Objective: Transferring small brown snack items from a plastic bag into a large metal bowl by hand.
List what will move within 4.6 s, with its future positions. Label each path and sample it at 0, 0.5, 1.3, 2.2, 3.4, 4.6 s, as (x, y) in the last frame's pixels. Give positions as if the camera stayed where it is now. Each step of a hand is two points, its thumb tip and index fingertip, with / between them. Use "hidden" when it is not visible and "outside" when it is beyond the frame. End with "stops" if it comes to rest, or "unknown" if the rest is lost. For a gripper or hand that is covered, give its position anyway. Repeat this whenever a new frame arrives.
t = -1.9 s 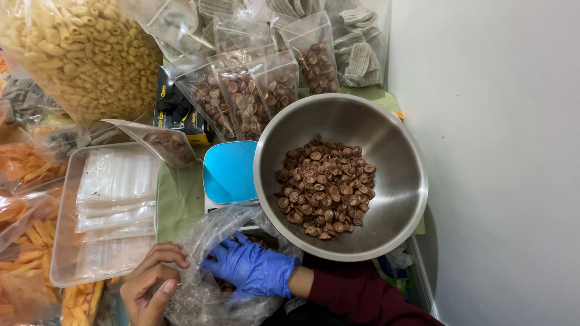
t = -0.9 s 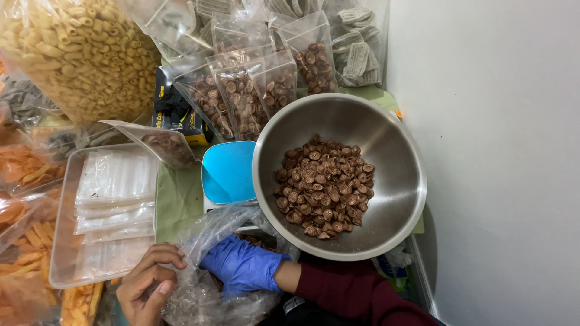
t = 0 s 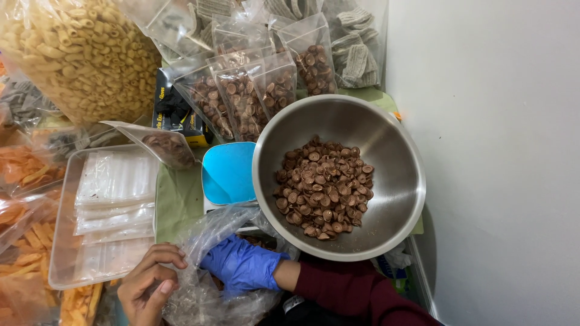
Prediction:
right hand: (206, 290)/(186, 255) (210, 299)/(188, 260) (210, 302)/(188, 255) (205, 287)/(200, 259) (218, 286)/(207, 268) (225, 287)/(218, 270)

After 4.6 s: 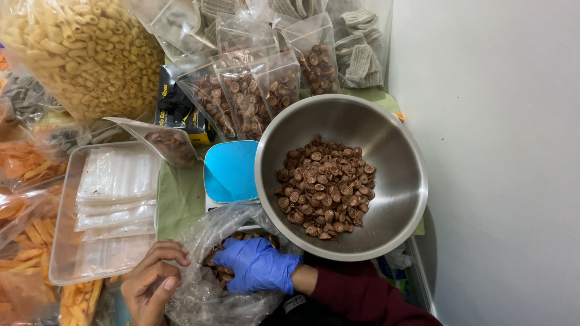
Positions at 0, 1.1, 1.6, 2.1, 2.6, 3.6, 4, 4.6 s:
handful of brown snack pieces: hidden hidden hidden hidden (229, 276) (240, 242) (286, 219) (322, 179)
right hand: (225, 286)/(218, 268) (233, 302)/(215, 269) (238, 291)/(213, 278) (240, 286)/(210, 278) (232, 283)/(227, 277) (222, 257)/(222, 245) (272, 208)/(284, 209) (343, 176)/(340, 156)

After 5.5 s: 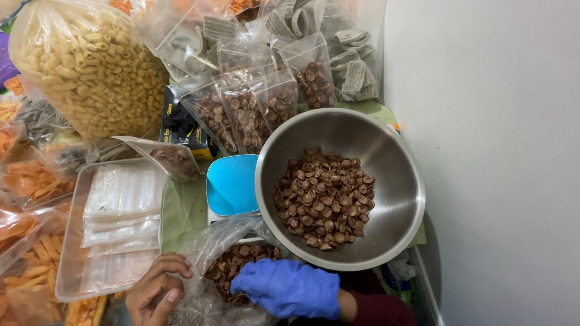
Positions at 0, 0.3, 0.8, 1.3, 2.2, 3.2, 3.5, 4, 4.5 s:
right hand: (247, 292)/(237, 291) (241, 307)/(223, 265) (242, 314)/(244, 262) (246, 312)/(242, 268) (249, 307)/(230, 272) (245, 307)/(230, 277) (239, 309)/(221, 281) (231, 311)/(223, 295) (225, 301)/(213, 277)

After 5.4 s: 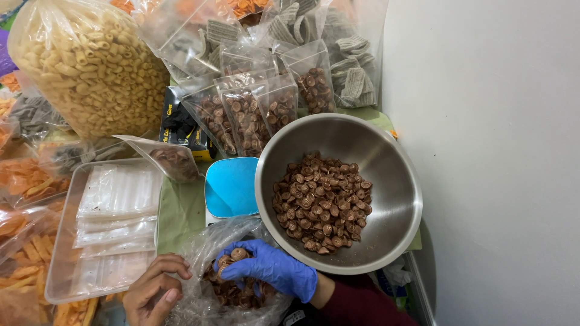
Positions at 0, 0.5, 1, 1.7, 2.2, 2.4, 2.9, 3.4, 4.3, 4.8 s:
handful of brown snack pieces: (234, 259) (298, 232) (327, 209) hidden hidden hidden hidden hidden hidden hidden
right hand: (220, 273)/(214, 264) (282, 212)/(278, 206) (336, 189)/(333, 181) (317, 234)/(306, 208) (331, 210)/(318, 191) (313, 206)/(307, 188) (236, 302)/(222, 276) (219, 318)/(194, 267) (205, 296)/(190, 265) (208, 295)/(195, 274)

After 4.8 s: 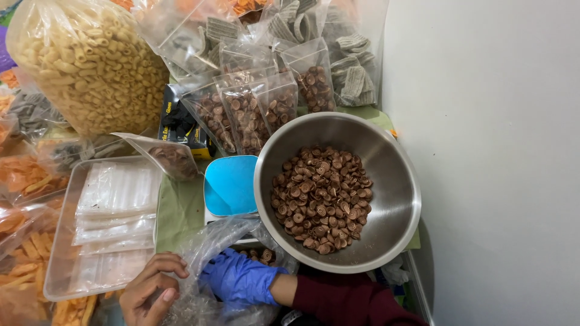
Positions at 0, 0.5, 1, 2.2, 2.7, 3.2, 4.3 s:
right hand: (207, 293)/(194, 272) (206, 303)/(197, 280) (206, 293)/(199, 279) (224, 299)/(216, 283) (230, 297)/(223, 292) (222, 307)/(217, 286) (224, 286)/(220, 271)

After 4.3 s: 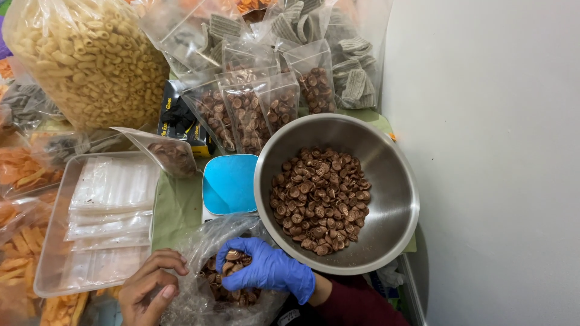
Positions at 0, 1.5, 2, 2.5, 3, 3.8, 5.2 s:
handful of brown snack pieces: (236, 262) (342, 190) (330, 194) hidden hidden hidden hidden
left hand: (175, 282)/(176, 293) (175, 284)/(178, 292) (175, 283)/(178, 293) (177, 281)/(179, 291) (178, 282)/(179, 292) (178, 281)/(180, 292) (174, 258)/(174, 265)
right hand: (223, 284)/(219, 269) (330, 196)/(331, 181) (319, 200)/(320, 178) (324, 249)/(323, 244) (325, 201)/(321, 183) (307, 198)/(296, 163) (312, 179)/(309, 146)

